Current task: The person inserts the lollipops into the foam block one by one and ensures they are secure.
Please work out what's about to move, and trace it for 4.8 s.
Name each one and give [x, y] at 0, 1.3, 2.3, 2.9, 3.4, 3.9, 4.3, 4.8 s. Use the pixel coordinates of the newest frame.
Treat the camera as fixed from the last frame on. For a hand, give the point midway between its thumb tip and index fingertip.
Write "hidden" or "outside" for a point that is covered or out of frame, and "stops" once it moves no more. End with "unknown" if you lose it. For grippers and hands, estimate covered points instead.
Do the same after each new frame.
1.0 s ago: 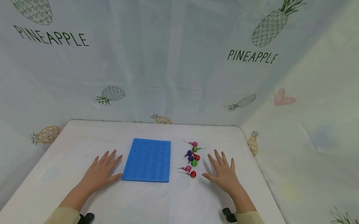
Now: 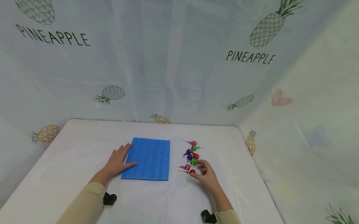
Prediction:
blue foam block: [147, 159] [148, 159] [148, 158] [149, 159] [155, 160] [159, 160] [161, 163] [162, 164]
red lollipop: [192, 172] [193, 174] [194, 173] [195, 172] [192, 166] [189, 159] [182, 152] [173, 144]
left hand: [132, 156] [134, 156] [134, 156] [135, 156] [141, 157] [144, 154] [144, 156] [145, 158]
right hand: [194, 170] [192, 177] [195, 175] [196, 172] [192, 169] [187, 165] [180, 156] [172, 146]

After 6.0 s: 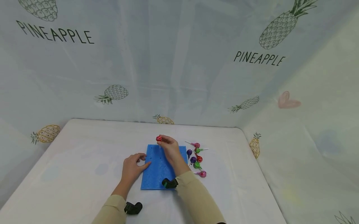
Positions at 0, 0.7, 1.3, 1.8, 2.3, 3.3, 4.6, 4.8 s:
red lollipop: [159, 139] [151, 138] [152, 138] [153, 138] [152, 141] stops
right hand: [157, 140] [151, 139] [152, 139] [152, 140] [151, 142] [153, 140] [188, 155] [191, 157]

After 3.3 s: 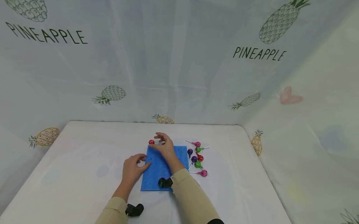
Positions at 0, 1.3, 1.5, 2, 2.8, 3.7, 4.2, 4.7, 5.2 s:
purple lollipop: [194, 159] [194, 159] [194, 159] [194, 159] [193, 159] [193, 157] [196, 155] [190, 149] [177, 143]
right hand: [152, 141] [188, 154] [192, 157] [194, 161] [191, 162] [191, 160] [194, 158] [188, 152] [177, 146]

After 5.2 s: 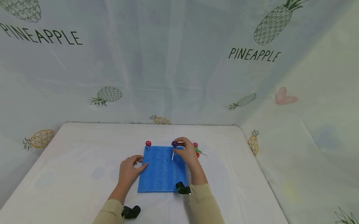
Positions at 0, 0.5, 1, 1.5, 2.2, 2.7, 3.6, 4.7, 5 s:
purple lollipop: [174, 144] [165, 138] [160, 137] [158, 141] [159, 143] [157, 145] stops
right hand: [174, 147] [165, 139] [159, 139] [157, 141] [157, 144] [155, 146] [170, 147] [191, 168] [191, 170]

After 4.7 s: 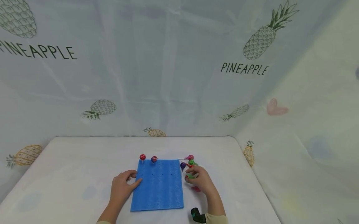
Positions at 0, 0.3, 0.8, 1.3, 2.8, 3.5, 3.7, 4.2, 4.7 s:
green lollipop: [191, 177] [191, 178] [191, 177] [189, 177] [170, 154] [164, 153] stops
right hand: [187, 180] [187, 182] [186, 182] [186, 181] [172, 154] [165, 154] stops

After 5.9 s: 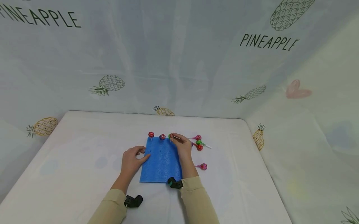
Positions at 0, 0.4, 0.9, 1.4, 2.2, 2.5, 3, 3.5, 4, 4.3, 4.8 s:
green lollipop: [199, 142] [199, 142] [199, 143] [199, 143] [198, 143] [198, 143] [197, 144] [198, 145] [197, 140] [192, 139] [190, 135]
right hand: [172, 137] [176, 137] [189, 142] [197, 143] [199, 143] [198, 144] [198, 146] [200, 146] [199, 141] [195, 140] [193, 135]

